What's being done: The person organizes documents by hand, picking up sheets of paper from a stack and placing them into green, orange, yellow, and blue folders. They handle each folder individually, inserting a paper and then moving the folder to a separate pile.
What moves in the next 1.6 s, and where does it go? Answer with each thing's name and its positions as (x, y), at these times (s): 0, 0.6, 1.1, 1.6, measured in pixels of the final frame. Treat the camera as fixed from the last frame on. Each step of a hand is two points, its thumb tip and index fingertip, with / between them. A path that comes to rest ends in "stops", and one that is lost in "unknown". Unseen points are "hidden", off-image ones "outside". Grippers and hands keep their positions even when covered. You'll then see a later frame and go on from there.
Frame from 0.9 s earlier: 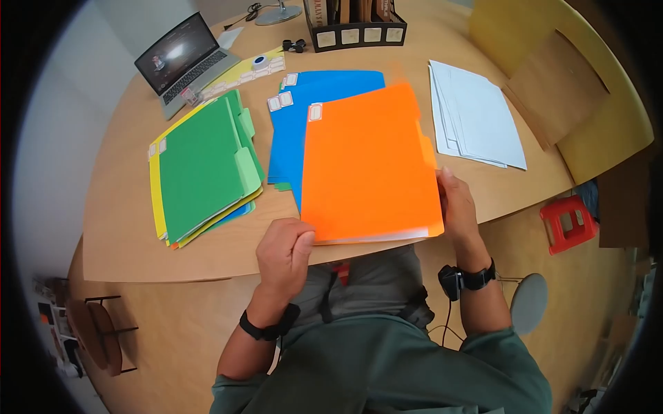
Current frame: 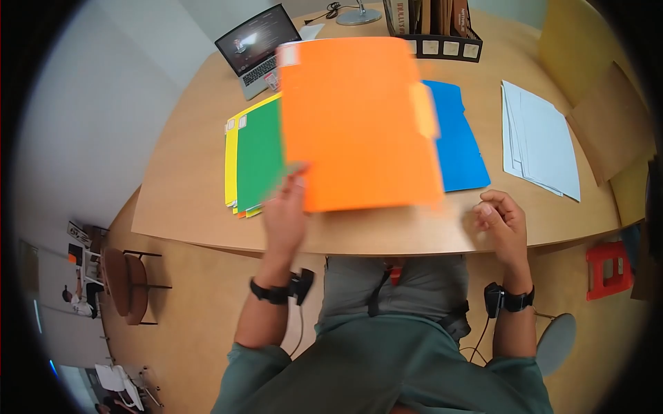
orange folder: (357, 124) (290, 144) (308, 144) (308, 144)
left hand: (299, 180)/(304, 167) (251, 187)/(248, 176) (364, 221)/(365, 207) (378, 223)/(380, 211)
right hand: (482, 207)/(479, 197) (475, 213)/(473, 206) (526, 183)/(527, 175) (531, 175)/(542, 166)

